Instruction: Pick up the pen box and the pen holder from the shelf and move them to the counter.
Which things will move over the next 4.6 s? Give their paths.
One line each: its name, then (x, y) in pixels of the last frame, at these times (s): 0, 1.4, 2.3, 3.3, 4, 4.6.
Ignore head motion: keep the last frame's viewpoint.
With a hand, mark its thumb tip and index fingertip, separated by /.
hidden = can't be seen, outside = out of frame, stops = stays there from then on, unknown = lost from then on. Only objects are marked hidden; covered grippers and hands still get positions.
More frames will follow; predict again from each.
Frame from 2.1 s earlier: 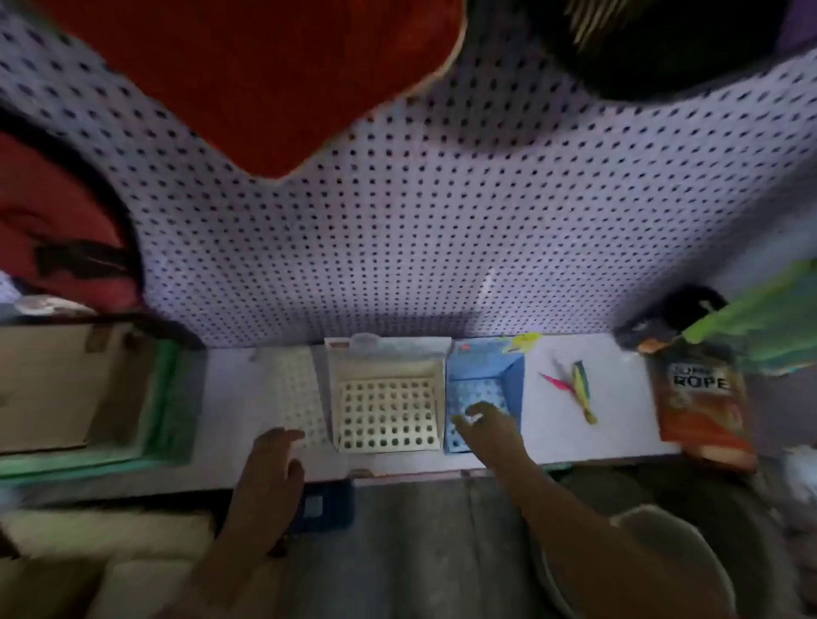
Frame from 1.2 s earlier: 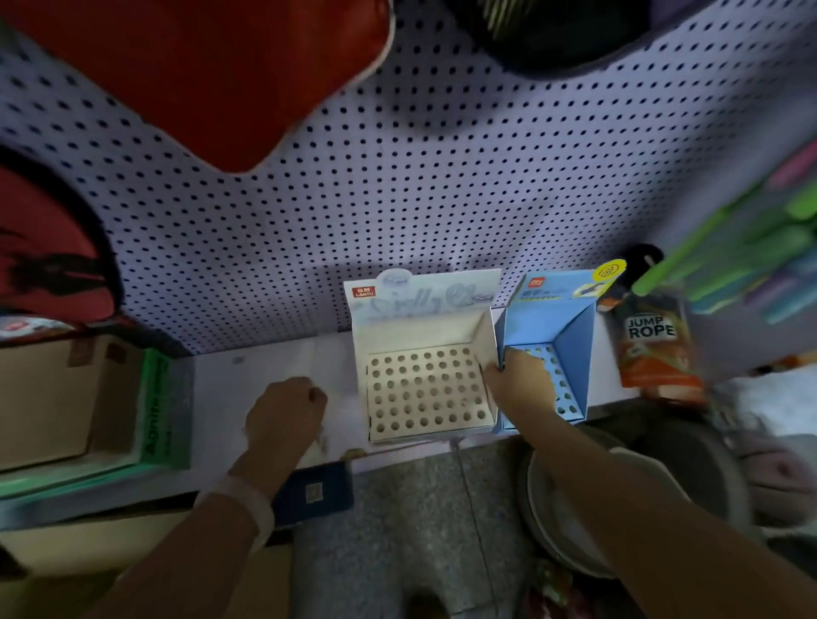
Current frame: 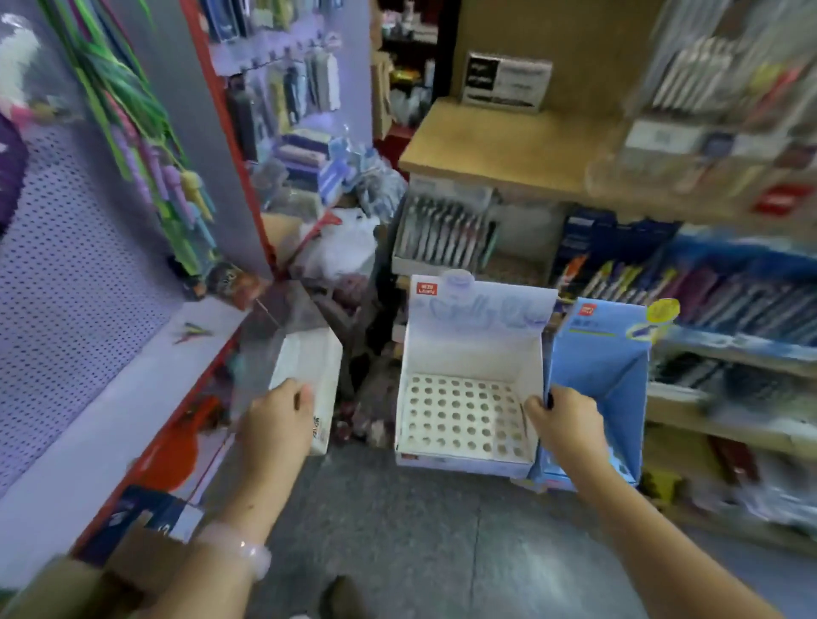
white perforated pen display box: (470, 380) outside outside outside outside outside
blue perforated pen display box: (600, 389) hidden hidden hidden hidden outside
clear pen holder with white base: (296, 370) outside outside outside outside outside
left hand: (300, 395)/(295, 421) outside outside outside outside outside
right hand: (538, 403)/(558, 416) outside unknown

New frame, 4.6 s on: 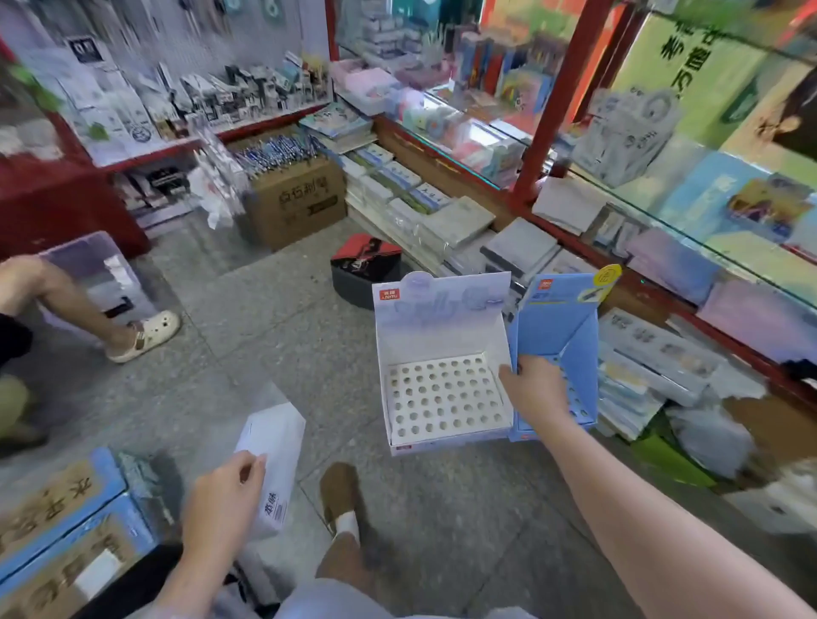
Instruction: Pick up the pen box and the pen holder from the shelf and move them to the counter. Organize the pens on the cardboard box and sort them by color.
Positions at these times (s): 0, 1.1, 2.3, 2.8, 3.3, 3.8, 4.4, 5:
white perforated pen display box: (444, 366) (355, 139) (397, 173) (415, 189) (397, 183) (399, 172) stops
blue perforated pen display box: (558, 351) (378, 64) (398, 149) (410, 174) (413, 171) (399, 164) hidden hidden
clear pen holder with white base: (266, 453) (222, 143) (354, 122) (365, 149) stops
left hand: (257, 456)/(256, 486) (216, 125)/(218, 133) (352, 115)/(352, 121) (367, 147)/(367, 141) (381, 183)/(388, 180) (331, 149)/(334, 147) (259, 155)/(247, 152) (251, 164)/(238, 168)
right hand: (511, 369)/(526, 380) (374, 104)/(375, 98) (393, 160)/(391, 162) (402, 180)/(407, 183) (405, 175)/(412, 177) (364, 160)/(359, 162) (310, 142)/(310, 140) (311, 142)/(311, 141)

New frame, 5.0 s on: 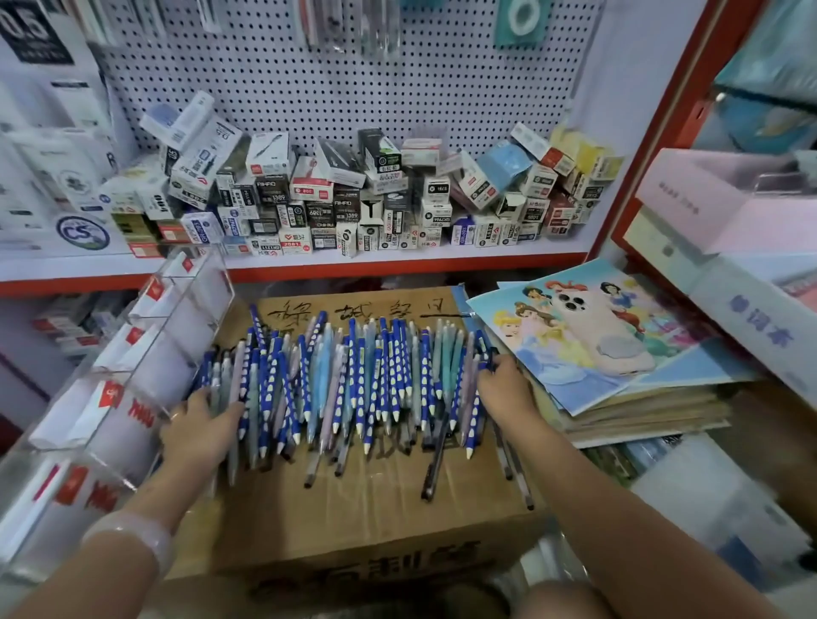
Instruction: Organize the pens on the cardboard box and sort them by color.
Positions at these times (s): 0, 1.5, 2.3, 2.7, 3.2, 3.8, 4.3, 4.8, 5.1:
left hand: (242, 399)/(208, 392) (237, 392)/(219, 364) (294, 370)/(270, 345) (303, 379)/(278, 348) (315, 375)/(293, 343) (332, 373)/(295, 345) (331, 376)/(294, 344) (308, 376)/(277, 342) (305, 383)/(276, 344)
right hand: (481, 367)/(483, 359) (458, 372)/(469, 346) (421, 351)/(434, 328) (415, 355)/(414, 333) (401, 352)/(400, 332) (396, 353)/(402, 332) (401, 356)/(408, 332) (350, 470)/(389, 489) (367, 526)/(383, 536)

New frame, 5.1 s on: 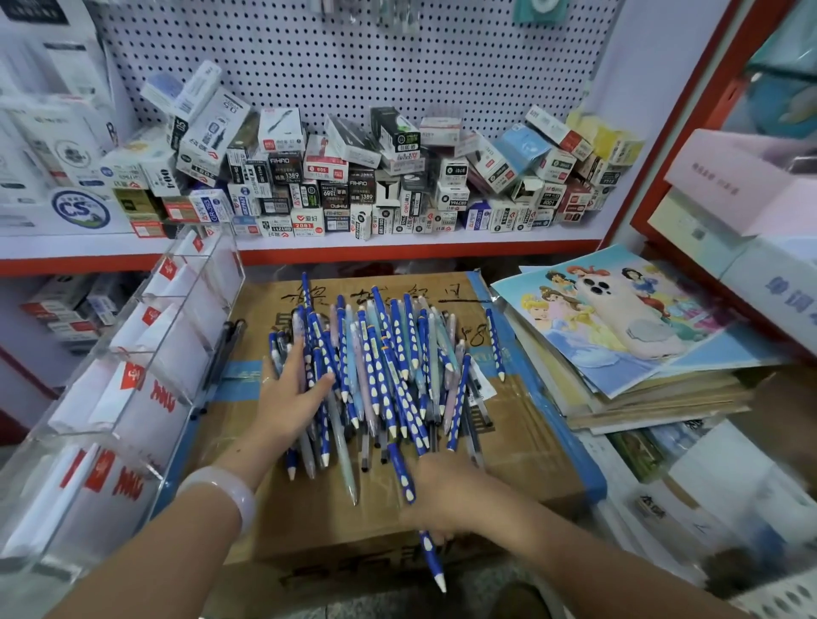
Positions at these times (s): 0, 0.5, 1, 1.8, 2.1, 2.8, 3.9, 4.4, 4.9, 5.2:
pile of blue and pastel pens: (377, 370) (364, 378) (378, 379) (371, 370) (373, 371) (368, 380) (364, 382) (333, 374) (318, 380) (352, 390)
blue spotted pencil: (416, 517) (393, 347) hidden hidden hidden hidden hidden hidden hidden hidden
blue spotted pencil: hidden hidden hidden hidden hidden hidden hidden hidden (299, 237) (320, 323)
left hand: (331, 368)/(300, 328) (335, 377)/(293, 336) (326, 366)/(291, 333) (343, 354)/(309, 317) (343, 350)/(312, 313) (320, 358)/(279, 330) (244, 388)/(236, 381) (265, 378)/(263, 372) (274, 372)/(259, 356) (282, 381)/(254, 379)
right hand: (406, 512)/(426, 521) (384, 330)/(405, 338) (472, 337)/(481, 326) (427, 327)/(428, 302) (423, 327)/(422, 303) (449, 334)/(451, 316) (476, 327)/(478, 309) (323, 278)/(333, 278) (293, 231)/(300, 248) (310, 338)/(327, 349)

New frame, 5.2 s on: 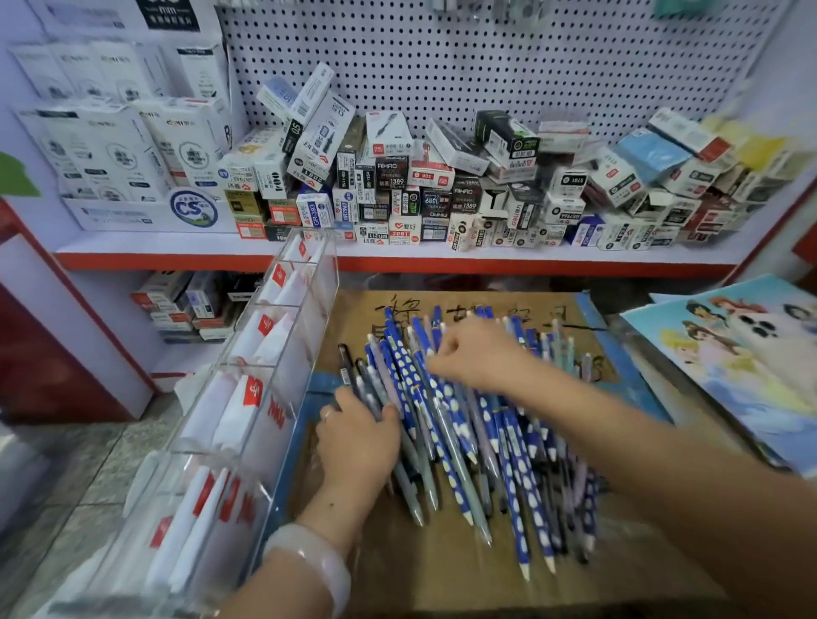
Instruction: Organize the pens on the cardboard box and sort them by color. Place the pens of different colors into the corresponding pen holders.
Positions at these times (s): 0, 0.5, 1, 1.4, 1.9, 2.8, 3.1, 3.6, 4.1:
pile of blue and pastel pens: (472, 428) (471, 420) (474, 408) stops
handful of mixed pens: hidden hidden (363, 411) (339, 421) (322, 392) (549, 423) (608, 465) outside outside
blue spotted pencil: hidden hidden hidden hidden hidden (588, 376) (643, 414) outside outside
left hand: (386, 403)/(354, 396) (410, 408)/(360, 412) (378, 405)/(363, 414) (361, 407)/(358, 418) (333, 396)/(323, 410) (592, 420)/(588, 422) (641, 433)/(665, 449) outside outside
right hand: (425, 363)/(445, 377) (536, 374)/(517, 397) (609, 359)/(580, 372) (607, 366)/(580, 378) (568, 363)/(543, 376) (574, 348)/(551, 381) (648, 384)/(628, 416) outside outside

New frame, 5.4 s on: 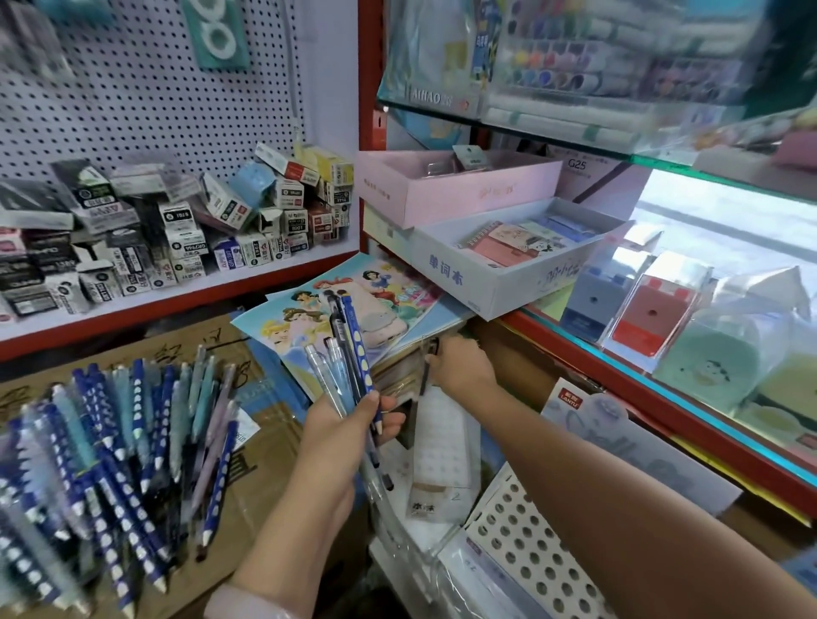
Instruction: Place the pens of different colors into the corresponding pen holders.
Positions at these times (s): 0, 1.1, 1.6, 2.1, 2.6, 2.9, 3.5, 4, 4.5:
handful of mixed pens: (351, 389) (353, 414) (489, 496) (516, 522) (511, 519) (512, 515) (511, 509) (475, 496) (381, 416)
blue spotted pencil: (361, 357) (419, 337) (635, 434) outside outside (726, 598) (731, 615) hidden hidden
black gel pen: hidden hidden hidden hidden hidden hidden hidden (535, 408) (454, 350)
left hand: (373, 389)/(382, 387) (381, 401)/(388, 396) (518, 467)/(527, 471) (543, 503)/(554, 507) (541, 500)/(551, 502) (542, 500)/(554, 503) (543, 496)/(554, 495) (508, 468)/(518, 473) (396, 388)/(399, 400)
right hand: (431, 352)/(440, 354) (422, 321)/(418, 314) (635, 413)/(641, 420) outside (757, 604)/outside (717, 594)/(739, 615) (726, 613)/outside (540, 360)/(522, 375) (456, 335)/(466, 329)

